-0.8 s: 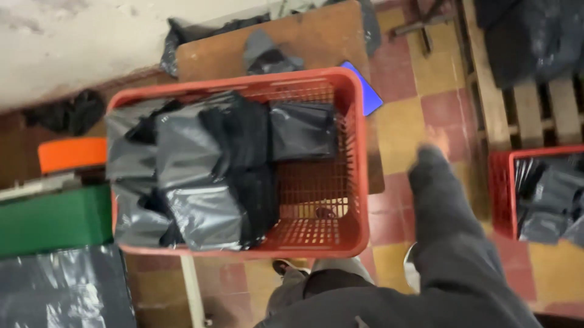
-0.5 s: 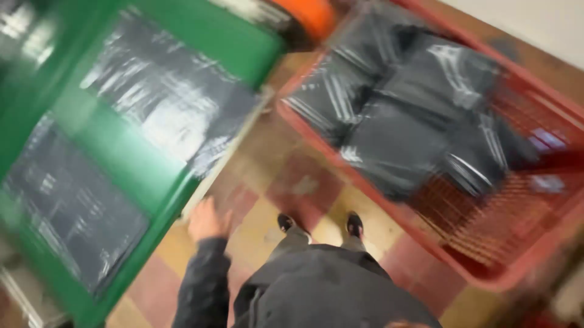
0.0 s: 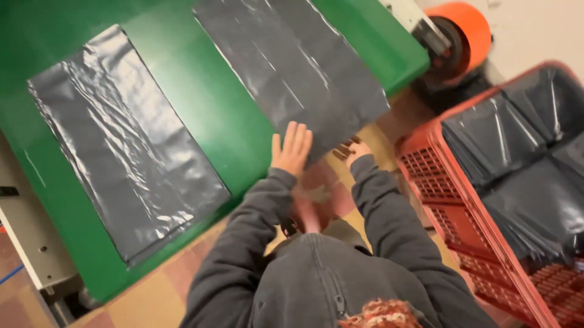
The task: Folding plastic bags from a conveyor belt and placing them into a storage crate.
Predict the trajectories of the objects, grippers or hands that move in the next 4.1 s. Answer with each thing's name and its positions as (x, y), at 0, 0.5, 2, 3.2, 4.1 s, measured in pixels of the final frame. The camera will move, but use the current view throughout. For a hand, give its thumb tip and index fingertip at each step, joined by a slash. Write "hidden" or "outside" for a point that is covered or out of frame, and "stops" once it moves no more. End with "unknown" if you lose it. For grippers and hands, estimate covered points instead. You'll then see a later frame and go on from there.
dark gray plastic bag stack: (292, 68) (287, 73) (302, 57) (340, 72) (365, 56)
dark gray plastic bag stack: (128, 146) (128, 146) (128, 146) (128, 146) (193, 121)
left hand: (301, 150)/(307, 130) (285, 108)/(282, 104) (238, 56)/(249, 59) (298, 76)/(283, 73) (205, 207)/(201, 201)
right hand: (347, 146)/(345, 135) (382, 100)/(383, 77) (349, 48)/(341, 43) (357, 84)/(363, 74) (262, 177)/(241, 166)

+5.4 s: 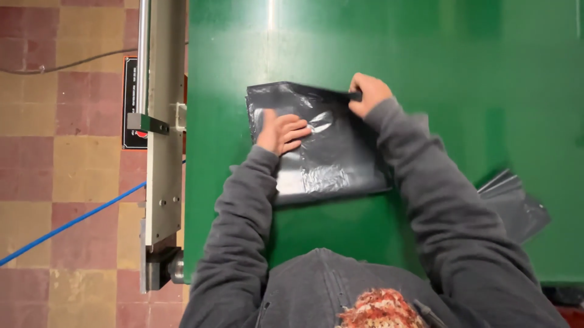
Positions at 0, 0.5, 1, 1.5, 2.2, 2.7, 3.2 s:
dark gray plastic bag stack: (514, 206) (514, 206) (514, 206) (514, 206) (467, 226) outside hidden
dark gray plastic bag stack: (321, 143) (309, 187) (328, 196) (350, 182) (469, 203) outside hidden
left hand: (267, 108)/(298, 117) (250, 194)/(235, 170) (304, 246)/(297, 241) (341, 177)/(329, 170) (463, 205)/(447, 195) outside (491, 312)/(510, 306)
right hand: (352, 104)/(355, 93) (357, 209)/(352, 206) (311, 255)/(302, 233) (364, 201)/(360, 196) (477, 227)/(506, 226) outside unknown

